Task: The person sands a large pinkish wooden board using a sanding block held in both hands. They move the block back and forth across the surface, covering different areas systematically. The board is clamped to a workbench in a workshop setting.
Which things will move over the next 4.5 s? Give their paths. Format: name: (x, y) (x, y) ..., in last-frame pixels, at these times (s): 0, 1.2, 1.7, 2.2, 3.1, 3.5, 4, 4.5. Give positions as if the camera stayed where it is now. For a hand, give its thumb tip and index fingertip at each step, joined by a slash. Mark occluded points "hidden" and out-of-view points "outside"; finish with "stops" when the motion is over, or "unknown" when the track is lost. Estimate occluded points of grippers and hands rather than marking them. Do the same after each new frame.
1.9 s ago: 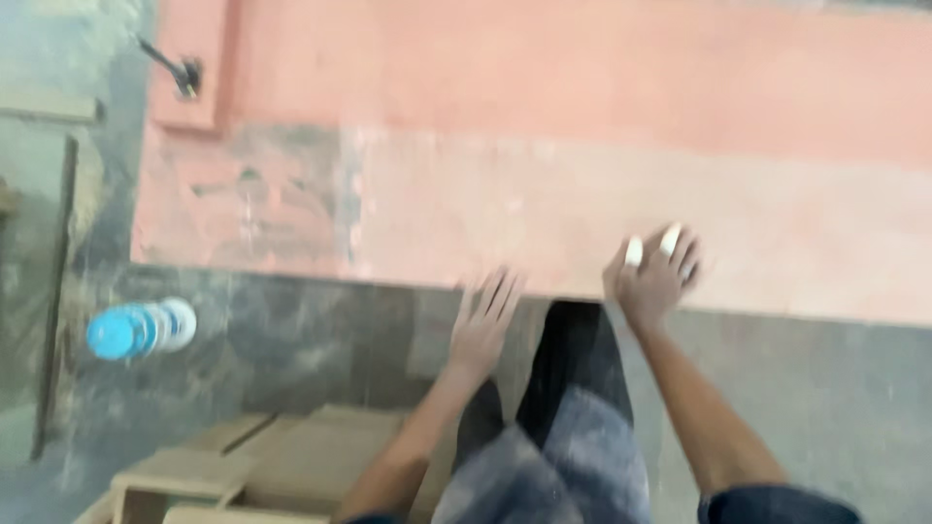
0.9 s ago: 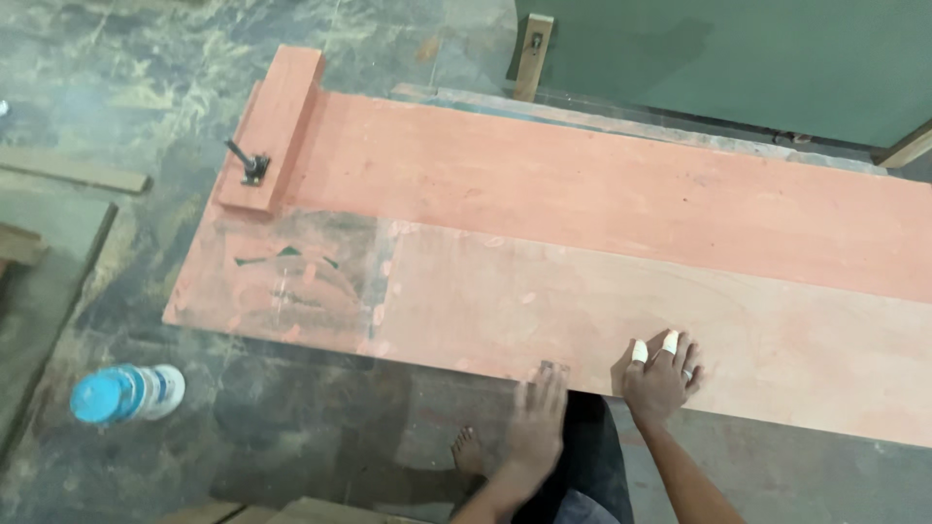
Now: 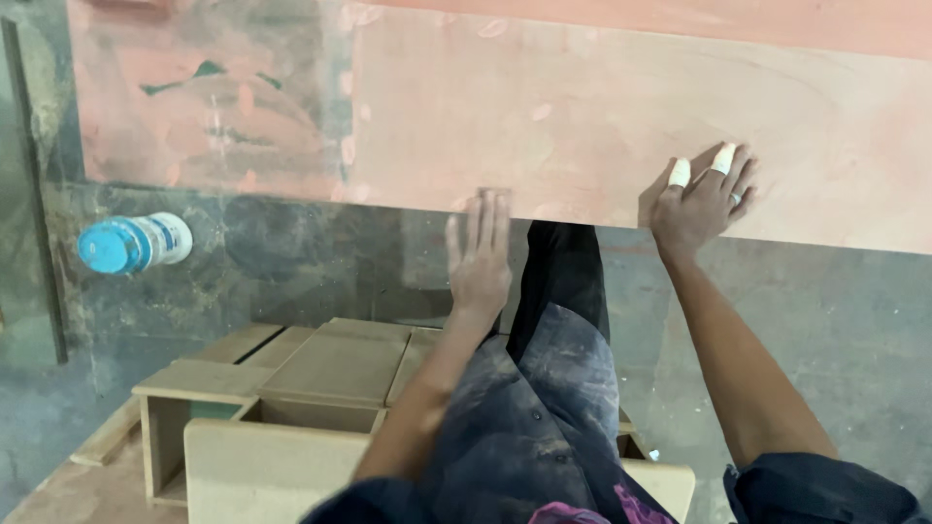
small folded sandpaper pad: (494, 201) (578, 221) (520, 215) (542, 263) (489, 227) (539, 225) (507, 215) (566, 209)
left hand: (532, 245)/(528, 204) (563, 262)/(567, 221) (551, 263)/(552, 219) (530, 286)/(525, 249) (514, 271)/(511, 228) (532, 263)/(528, 222) (517, 266)/(527, 224) (540, 262)/(554, 219)
right hand: (672, 165)/(725, 147) (668, 174)/(721, 154) (624, 187)/(656, 161) (593, 212)/(623, 184) (602, 189)/(630, 160) (603, 186)/(635, 156) stops

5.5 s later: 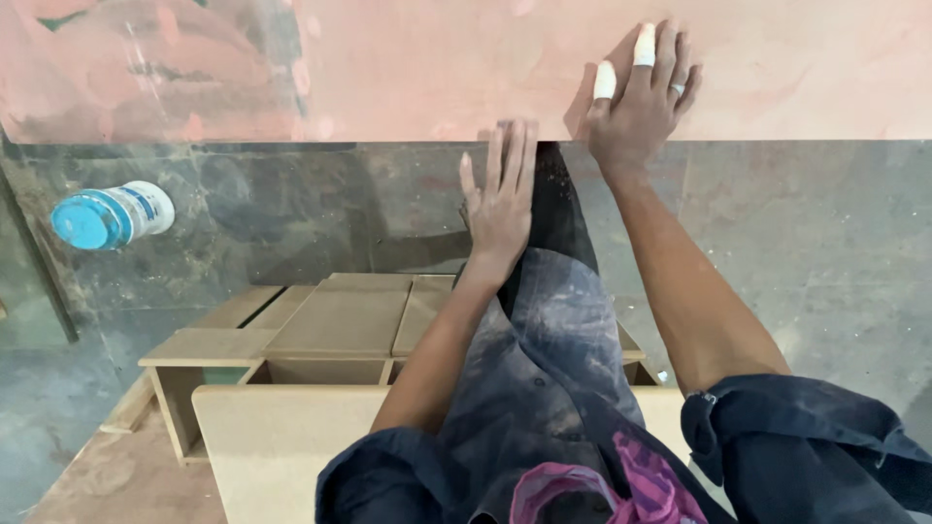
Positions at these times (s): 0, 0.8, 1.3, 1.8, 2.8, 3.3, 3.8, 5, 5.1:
small folded sandpaper pad: (515, 132) (411, 131) (425, 138) (473, 146) (461, 137) (411, 133) (437, 142) (313, 132) (333, 143)
left hand: (517, 184)/(525, 134) (451, 175)/(439, 133) (459, 183)/(454, 139) (460, 180)/(456, 135) (468, 178)/(465, 136) (412, 182)/(419, 131) (469, 175)/(459, 136) (339, 178)/(320, 127) (352, 174)/(329, 124)

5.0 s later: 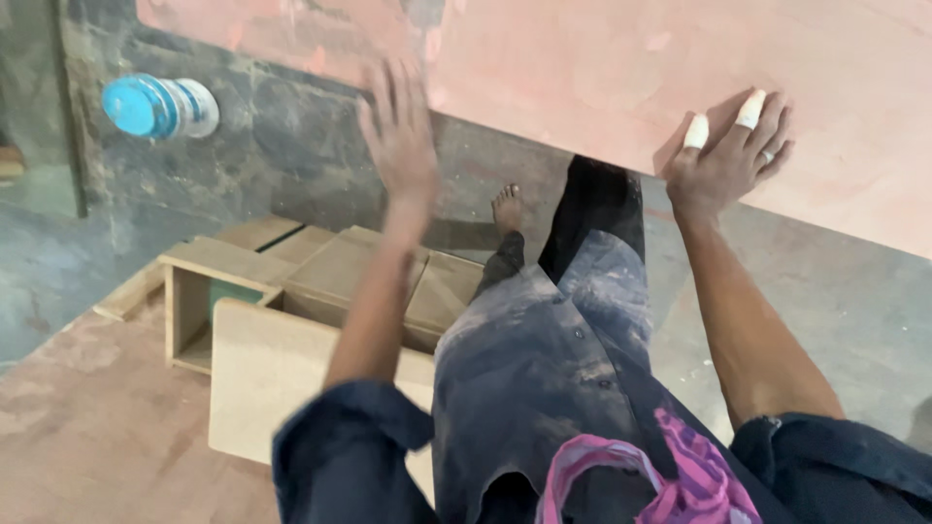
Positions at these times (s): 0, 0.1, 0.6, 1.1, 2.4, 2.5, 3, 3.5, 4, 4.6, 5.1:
small folded sandpaper pad: (402, 76) (418, 93) (424, 46) (417, 82) (474, 158) (463, 154) (517, 172) (644, 129) (595, 113) (572, 87) (583, 62)
left hand: (411, 130)/(411, 73) (425, 130)/(423, 72) (427, 120)/(433, 53) (429, 142)/(423, 75) (457, 222)/(461, 167) (440, 223)/(446, 173) (422, 138)/(428, 108) (430, 131)/(435, 81) (528, 97)/(529, 43) (537, 82)/(538, 27) (539, 81)/(544, 24)
right hand: (696, 114)/(762, 89) (696, 114)/(762, 90) (684, 119)/(748, 95) (675, 120)/(735, 93) (491, 204)/(499, 170) (476, 195)/(484, 162) (522, 190)/(528, 170) (581, 149)/(593, 142) (581, 111)/(600, 78) (596, 104)/(620, 69) (608, 67)/(625, 46)

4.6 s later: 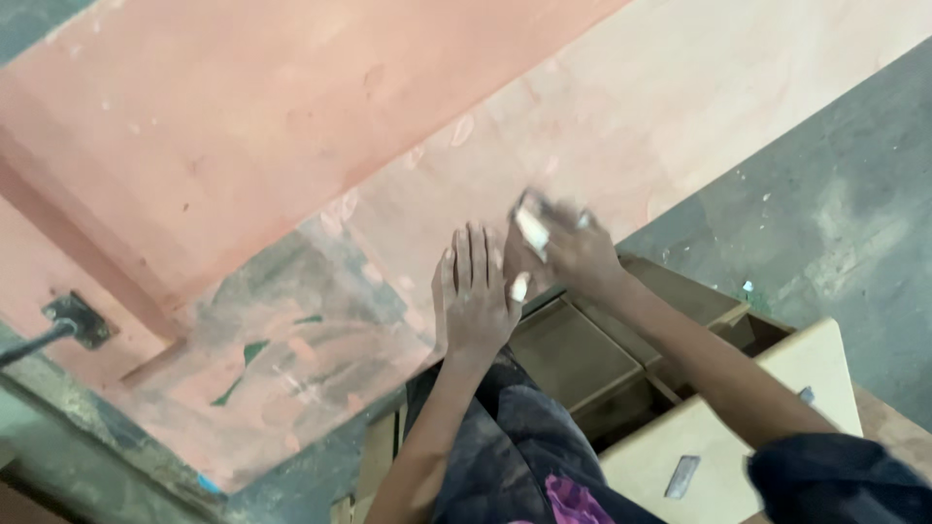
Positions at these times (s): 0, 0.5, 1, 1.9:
small folded sandpaper pad: (532, 210) (536, 205) (540, 206) (548, 186)
left hand: (523, 265)/(488, 222) (523, 262)/(491, 218) (526, 266)/(497, 220) (523, 260)/(511, 210)
right hand: (561, 208)/(559, 170) (560, 197)/(559, 170) (574, 226)/(569, 196) (566, 201)/(561, 173)

